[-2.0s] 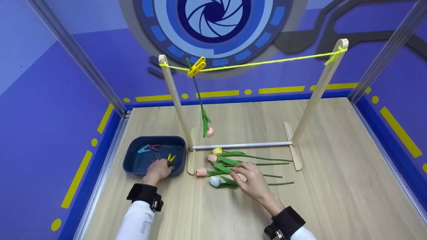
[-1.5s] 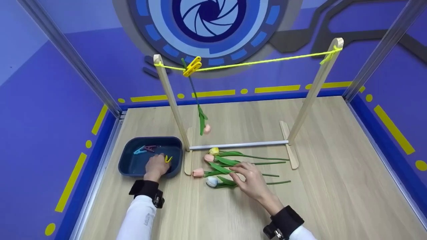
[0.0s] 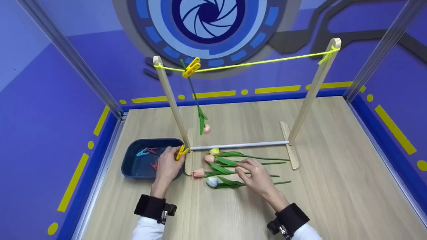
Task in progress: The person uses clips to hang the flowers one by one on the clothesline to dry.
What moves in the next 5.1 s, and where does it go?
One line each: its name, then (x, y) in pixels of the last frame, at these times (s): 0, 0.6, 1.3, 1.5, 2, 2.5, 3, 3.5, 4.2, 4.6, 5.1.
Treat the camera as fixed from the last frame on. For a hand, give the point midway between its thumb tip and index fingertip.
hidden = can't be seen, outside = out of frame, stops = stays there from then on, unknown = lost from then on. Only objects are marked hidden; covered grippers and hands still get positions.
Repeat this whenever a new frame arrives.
yellow clothespin: (181, 153) (214, 161) (232, 170) (233, 171) (235, 173) (236, 170) (246, 163) (255, 160) (259, 161) stops
left hand: (186, 154) (217, 162) (235, 171) (236, 172) (240, 173) (239, 171) (233, 174) (238, 182) (243, 185) (243, 185) (240, 182)
right hand: (237, 169) (238, 161) (238, 170) (239, 172) (240, 174) (243, 173) (252, 168) (261, 164) (266, 166) stops

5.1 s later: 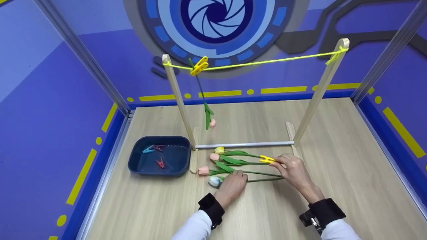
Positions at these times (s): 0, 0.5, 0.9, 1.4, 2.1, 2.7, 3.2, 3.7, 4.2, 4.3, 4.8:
yellow clothespin: (267, 160) (270, 157) (278, 152) (282, 152) (278, 158) (273, 160) (271, 160) (271, 161) (268, 161) (267, 161) (265, 149)
pale blue tulip: (244, 181) (241, 179) (235, 173) (231, 169) (226, 156) (220, 138) (215, 123) (216, 117) stops
left hand: (245, 181) (241, 180) (237, 178) (230, 173) (226, 161) (225, 142) (219, 127) (221, 122) stops
right hand: (274, 166) (277, 162) (283, 158) (288, 157) (284, 164) (280, 165) (277, 167) (277, 168) (275, 167) (274, 166) (273, 154)

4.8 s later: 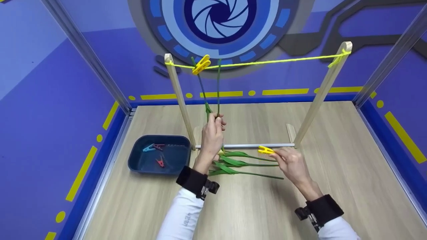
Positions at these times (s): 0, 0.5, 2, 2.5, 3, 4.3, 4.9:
yellow clothespin: (266, 151) (269, 127) (243, 75) (231, 64) (228, 67) (226, 73) (226, 69)
right hand: (273, 156) (276, 133) (252, 80) (241, 69) (234, 70) (232, 74) (242, 78)

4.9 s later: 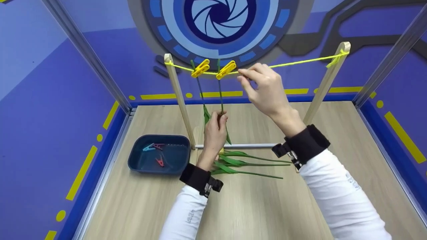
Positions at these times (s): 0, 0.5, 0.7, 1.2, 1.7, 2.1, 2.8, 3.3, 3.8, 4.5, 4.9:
red clothespin: (160, 162) (160, 162) (160, 162) (160, 162) (160, 162) (160, 162) hidden hidden hidden (167, 149) (179, 147)
left hand: (228, 117) (226, 117) (225, 119) (223, 131) (205, 145) (189, 151) (170, 157) (161, 160) (163, 164) (170, 154) (182, 152)
right hand: (240, 78) (249, 111) (254, 122) (259, 139) (259, 154) (258, 158) (257, 162) (254, 166) (253, 171) (253, 172) (255, 169)

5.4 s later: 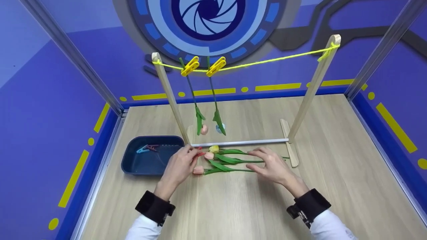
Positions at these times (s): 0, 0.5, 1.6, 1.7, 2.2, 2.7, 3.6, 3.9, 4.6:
red clothespin: (200, 151) (221, 158) (242, 167) (242, 167) (242, 169) (239, 170) stops
left hand: (203, 157) (225, 162) (243, 170) (243, 171) (243, 173) (235, 168) (236, 170) stops
right hand: (249, 161) (249, 164) (243, 170) stops

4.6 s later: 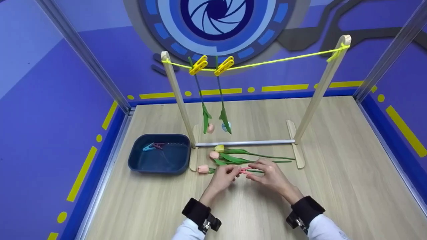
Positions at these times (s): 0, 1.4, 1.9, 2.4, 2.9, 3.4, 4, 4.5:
red clothespin: (244, 171) (263, 162) (269, 162) (270, 162) (276, 160) (277, 163) (273, 168) (269, 169)
pink tulip: (234, 170) (234, 169) (235, 170) (234, 172) (229, 170) (226, 157) (230, 144) (230, 125)
left hand: (242, 172) (241, 172) (241, 172) (238, 174) (231, 172) (227, 161) (234, 147) (234, 129)
right hand: (250, 173) (269, 167) (276, 168) (278, 167) (283, 165) (284, 169) (279, 173) (276, 174)

